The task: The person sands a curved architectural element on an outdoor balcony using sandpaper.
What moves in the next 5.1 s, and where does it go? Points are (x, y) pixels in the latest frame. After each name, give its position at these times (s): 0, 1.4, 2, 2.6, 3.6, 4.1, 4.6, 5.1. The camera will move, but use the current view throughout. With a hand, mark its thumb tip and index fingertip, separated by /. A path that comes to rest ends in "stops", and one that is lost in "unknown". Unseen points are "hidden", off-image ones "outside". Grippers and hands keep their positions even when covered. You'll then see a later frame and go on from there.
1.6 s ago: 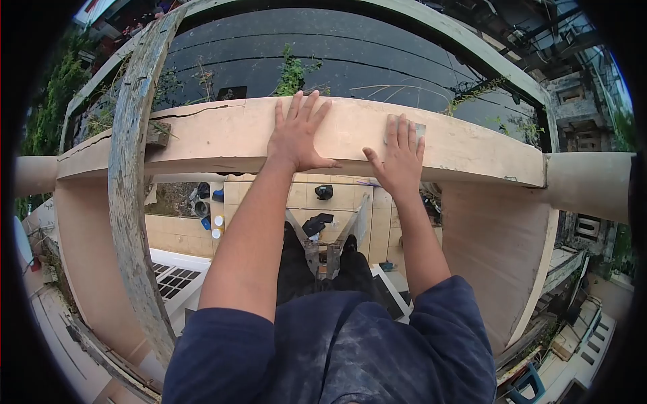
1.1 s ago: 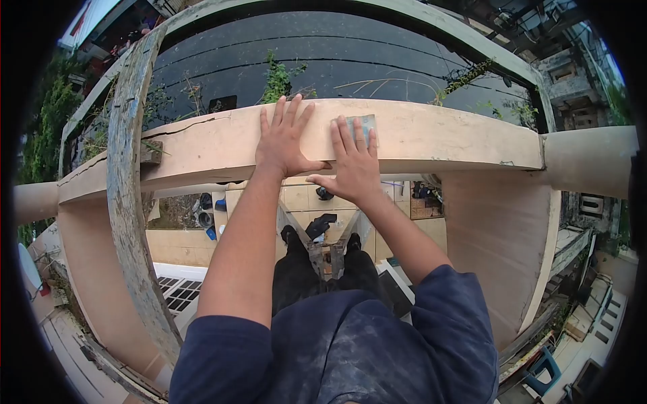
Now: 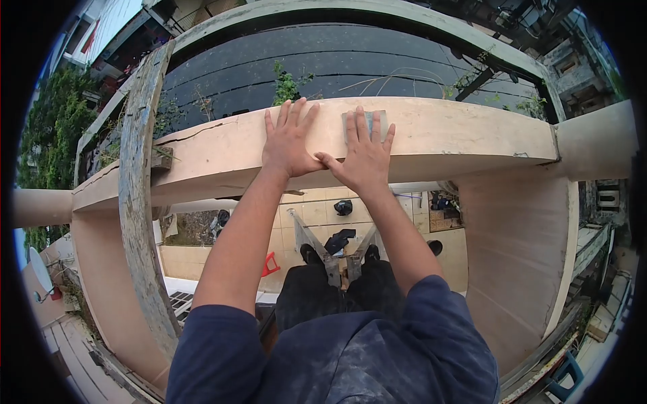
small sandpaper sheet: (364, 126) hidden (349, 147) (373, 131) (372, 117) (370, 117) (378, 131) (359, 142)
left hand: (328, 164)/(314, 107) (330, 157)/(305, 102) (330, 159)/(304, 104) (330, 156)/(308, 102) (330, 156)/(311, 100) (330, 154)/(311, 100) (340, 156)/(320, 114) (341, 154)/(309, 125)
right hand: (319, 154)/(353, 113) (347, 134)/(369, 104) (333, 172)/(347, 128) (349, 141)/(365, 121) (355, 132)/(364, 107) (352, 132)/(363, 105) (357, 145)/(373, 121) (334, 167)/(351, 127)

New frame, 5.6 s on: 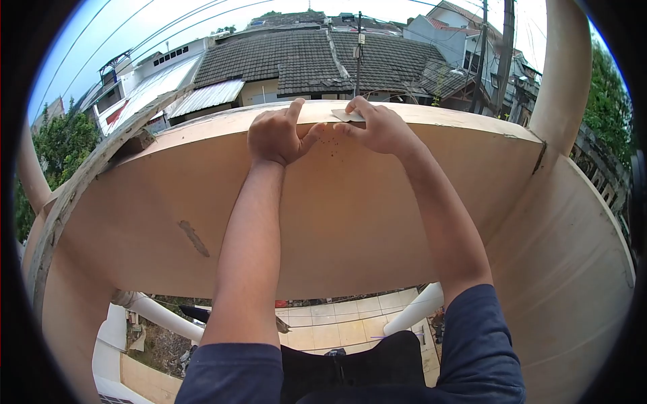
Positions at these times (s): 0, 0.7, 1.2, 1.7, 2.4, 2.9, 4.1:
small sandpaper sheet: (348, 115) (356, 124) (368, 124) (376, 116) (368, 113) (369, 113) (393, 120)
left hand: (324, 124)/(298, 104) (316, 123)/(297, 118) (314, 122)/(296, 117) (312, 116)/(297, 119) stops
right hand: (336, 129)/(347, 110) (338, 159)/(329, 134) (338, 140)/(363, 105) (337, 137)/(372, 99) (366, 99)/(380, 117) (355, 93)/(375, 102) (349, 124)/(371, 89)

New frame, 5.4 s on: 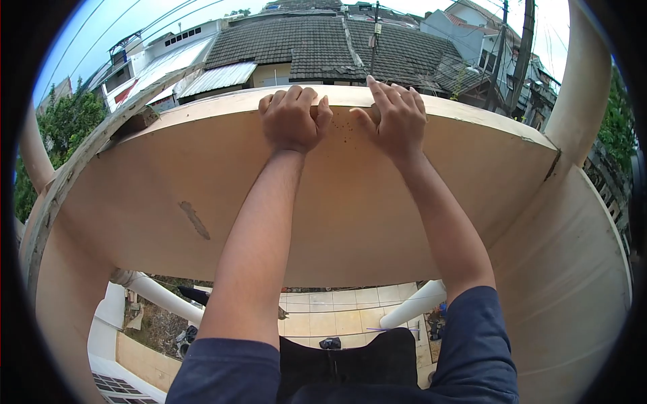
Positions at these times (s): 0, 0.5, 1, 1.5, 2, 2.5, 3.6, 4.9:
small sandpaper sheet: (388, 113) (395, 128) (388, 128) (376, 120) (386, 124) (396, 108) (384, 118) (363, 99)
left hand: (321, 100)/(312, 100) (320, 99)/(312, 99) (321, 98)/(313, 99) (321, 100)/(312, 99) (319, 97)/(317, 89) (316, 101)/(315, 91) (317, 99)/(313, 95) (315, 99)/(312, 79)
right hand: (358, 105)/(382, 79) (360, 129)/(379, 86) (380, 115)/(380, 84) (346, 109)/(372, 78) (345, 128)/(367, 79) (362, 87)/(389, 87) (355, 83)/(360, 87) (337, 112)/(358, 92)

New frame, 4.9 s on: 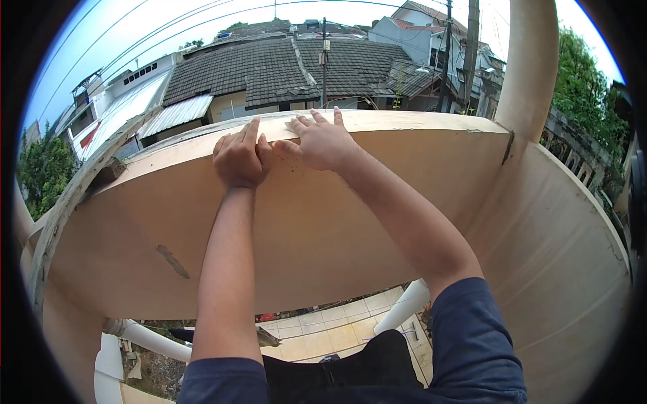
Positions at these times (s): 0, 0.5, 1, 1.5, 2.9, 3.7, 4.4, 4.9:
small sandpaper sheet: (303, 128) (310, 126) (310, 126) (310, 127) (307, 128) (327, 124) (280, 133) (295, 133)
left hand: (260, 137)/(255, 117) (261, 139)/(256, 123) (262, 140)/(258, 126) (262, 141)/(258, 131) (261, 139)/(260, 135) (262, 136)/(260, 132) (269, 135)/(256, 113) (281, 143)/(255, 112)
right hand: (280, 145)/(299, 121) (286, 150)/(307, 119) (285, 161)/(307, 121) (288, 162)/(304, 121) (288, 165)/(313, 128) (313, 154)/(329, 122) (263, 167)/(282, 131) (272, 144)/(291, 129)

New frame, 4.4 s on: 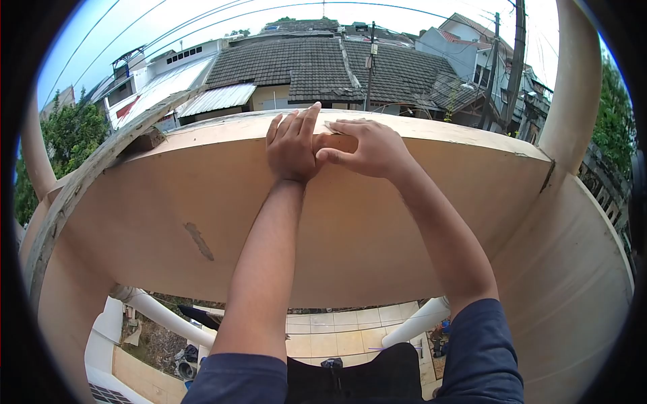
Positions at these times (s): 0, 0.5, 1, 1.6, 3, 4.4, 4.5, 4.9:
small sandpaper sheet: (340, 127) (355, 130) (369, 131) (344, 126) (357, 126) (298, 125) (302, 125) (296, 121)
left hand: (329, 128)/(316, 103) (341, 137)/(315, 102) (349, 149)/(319, 107) (340, 137)/(322, 123) (368, 142)/(354, 121) (332, 145)/(310, 123) (326, 145)/(309, 123) (326, 143)/(306, 121)
right hand: (319, 159)/(340, 126) (332, 137)/(349, 125) (339, 121)/(361, 135) (337, 98)/(341, 97) (368, 119)/(366, 105) (352, 109)/(372, 109) stops

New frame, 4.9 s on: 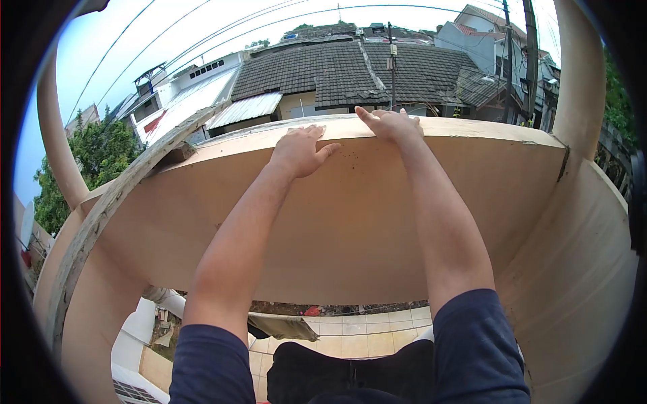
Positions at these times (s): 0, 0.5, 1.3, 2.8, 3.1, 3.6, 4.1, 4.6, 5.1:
small sandpaper sheet: (306, 130) (308, 132) (334, 134) (307, 129) (316, 128) (315, 129) (338, 133) (325, 134) (332, 135)
left hand: (334, 147)/(316, 129) (339, 157)/(320, 131) (346, 144)/(337, 132) (311, 127)/(310, 135) (319, 128)/(315, 131) (318, 126)/(317, 129) (344, 142)/(347, 131) (344, 155)/(333, 130) (342, 143)/(343, 129)

